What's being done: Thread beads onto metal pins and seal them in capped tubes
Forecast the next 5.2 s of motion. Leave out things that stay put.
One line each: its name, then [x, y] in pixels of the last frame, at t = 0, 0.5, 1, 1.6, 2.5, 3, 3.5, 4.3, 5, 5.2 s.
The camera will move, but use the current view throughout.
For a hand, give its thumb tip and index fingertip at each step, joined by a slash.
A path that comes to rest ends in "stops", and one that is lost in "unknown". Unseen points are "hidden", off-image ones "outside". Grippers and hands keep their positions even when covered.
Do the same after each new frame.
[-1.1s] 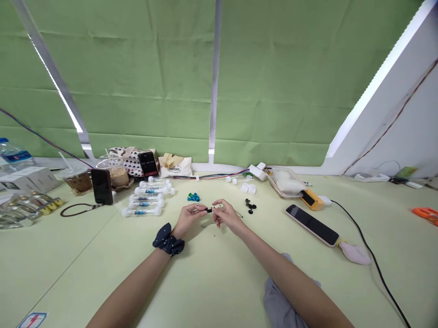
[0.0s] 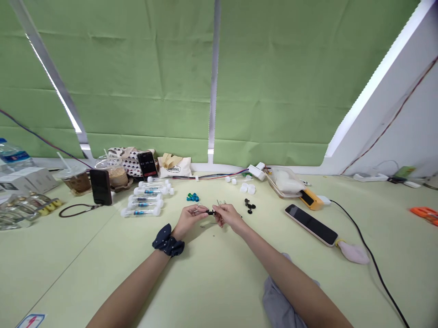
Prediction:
black bead on a metal pin: [211, 213] [211, 213] [211, 213] [211, 214] [210, 214] [211, 215] [214, 213] [219, 210] [222, 198] [217, 204]
clear plastic tube: [158, 180] [158, 180] [158, 180] [158, 180] [158, 180] [158, 180] [158, 180] [182, 189] [206, 198] [206, 206]
left hand: [207, 215]/[206, 213] [208, 215]/[206, 213] [207, 216]/[206, 213] [207, 216]/[206, 213] [207, 215]/[206, 213] [208, 211]/[209, 211] [215, 213]/[216, 215] [185, 181]/[183, 179] [208, 205]/[210, 197] [209, 213]/[211, 203]
right hand: [213, 206]/[215, 216] [213, 206]/[216, 217] [214, 207]/[214, 205] [213, 207]/[212, 207] [212, 209]/[212, 207] [212, 209]/[212, 204] [213, 207]/[208, 206] [227, 193]/[223, 199] [238, 188]/[238, 197] [231, 193]/[231, 200]

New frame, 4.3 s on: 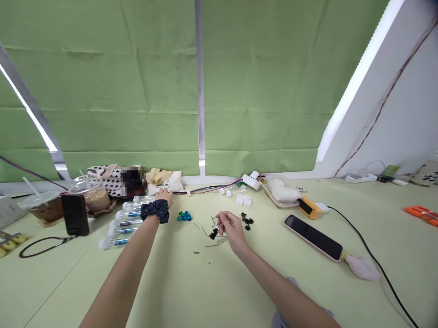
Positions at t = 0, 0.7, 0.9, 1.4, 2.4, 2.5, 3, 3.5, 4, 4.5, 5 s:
black bead on a metal pin: [214, 234] [217, 219] [211, 228] [203, 237] [174, 231] [173, 231] [173, 237] [179, 234] [194, 243] hidden hidden
clear plastic tube: [170, 214] [198, 223] [198, 234] [196, 243] [174, 231] [174, 230] [173, 233] [181, 233] [197, 244] [177, 226] [173, 226]
left hand: [175, 199]/[173, 197] [201, 228]/[202, 218] [203, 239]/[204, 226] [201, 244]/[202, 230] [181, 230]/[181, 219] [181, 230]/[180, 219] [172, 225]/[177, 223] [186, 235]/[187, 226] [198, 246]/[201, 234] [176, 230]/[178, 220] [174, 230]/[177, 221]
right hand: [222, 213]/[218, 220] [233, 207]/[234, 216] [225, 213]/[226, 221] [216, 219]/[215, 227] [201, 253]/[201, 252] [204, 249]/[204, 249] [216, 245]/[216, 242] [219, 227]/[215, 230] [210, 230]/[209, 228] [226, 220]/[224, 221] [239, 206]/[236, 201]

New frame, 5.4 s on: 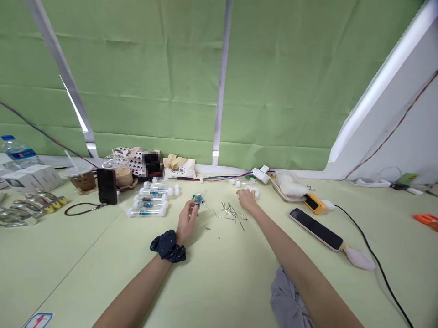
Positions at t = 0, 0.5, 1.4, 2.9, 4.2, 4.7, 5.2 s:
clear plastic tube: [196, 203] [200, 204] [210, 210] [201, 204] [166, 182] hidden hidden
white tube cap: [236, 193] [226, 195] [219, 202] [211, 204] [179, 182] stops
left hand: [197, 207]/[198, 200] [200, 209]/[201, 202] [209, 216]/[209, 207] [199, 209]/[202, 200] [169, 180]/[169, 178] [178, 180]/[175, 177] unknown
right hand: [243, 197]/[237, 196] [225, 192]/[223, 192] [219, 197]/[217, 200] [210, 207]/[208, 197] [232, 190]/[230, 194] [234, 193]/[233, 195] [233, 204]/[232, 204]

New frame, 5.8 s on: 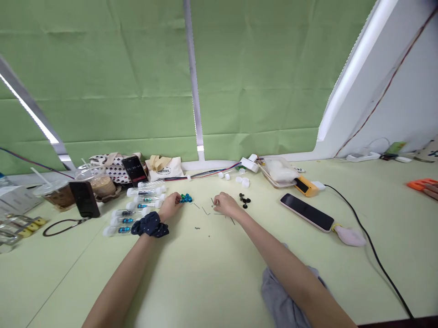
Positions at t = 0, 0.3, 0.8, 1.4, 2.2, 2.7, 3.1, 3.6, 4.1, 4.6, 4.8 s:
blue bead: [182, 200] [180, 203] [195, 205] [197, 212] [200, 213] [198, 214] [192, 210] [188, 209] stops
thin metal pin: hidden hidden hidden [199, 201] [197, 201] [196, 202] [187, 199] [182, 197] stops
left hand: [183, 204]/[182, 199] [180, 206]/[181, 203] [195, 208]/[197, 205] [200, 216]/[201, 210] [202, 218]/[203, 209] [196, 209]/[203, 208] [190, 206]/[196, 205] [186, 204]/[191, 203] stops
right hand: [216, 208]/[216, 206] [214, 207]/[212, 205] [210, 202]/[209, 203] [205, 197]/[206, 197] [203, 198]/[205, 197] [204, 199]/[204, 199] [205, 212]/[206, 211] [207, 211]/[204, 210] [225, 200]/[220, 202] [217, 232]/[214, 236] [215, 234]/[208, 236]

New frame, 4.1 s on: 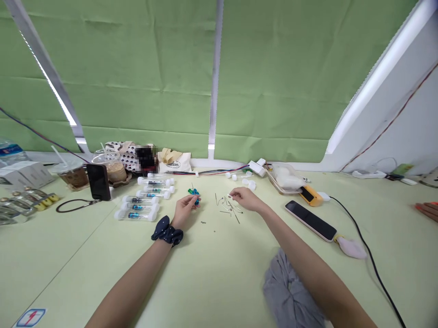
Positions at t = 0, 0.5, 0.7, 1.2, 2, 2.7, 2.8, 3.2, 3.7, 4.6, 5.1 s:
tiny metal screw: [214, 231] [214, 231] [214, 231] [214, 231] hidden hidden hidden hidden hidden [215, 228] [214, 207]
right hand: [234, 199]/[229, 200] [223, 228]/[221, 231] [222, 229]/[215, 230] [221, 231]/[213, 231] [221, 228]/[213, 230] [221, 228]/[213, 230] [221, 228]/[214, 229] [221, 228]/[213, 230] [220, 227]/[213, 230] [221, 227]/[214, 230] [219, 209]/[213, 209]

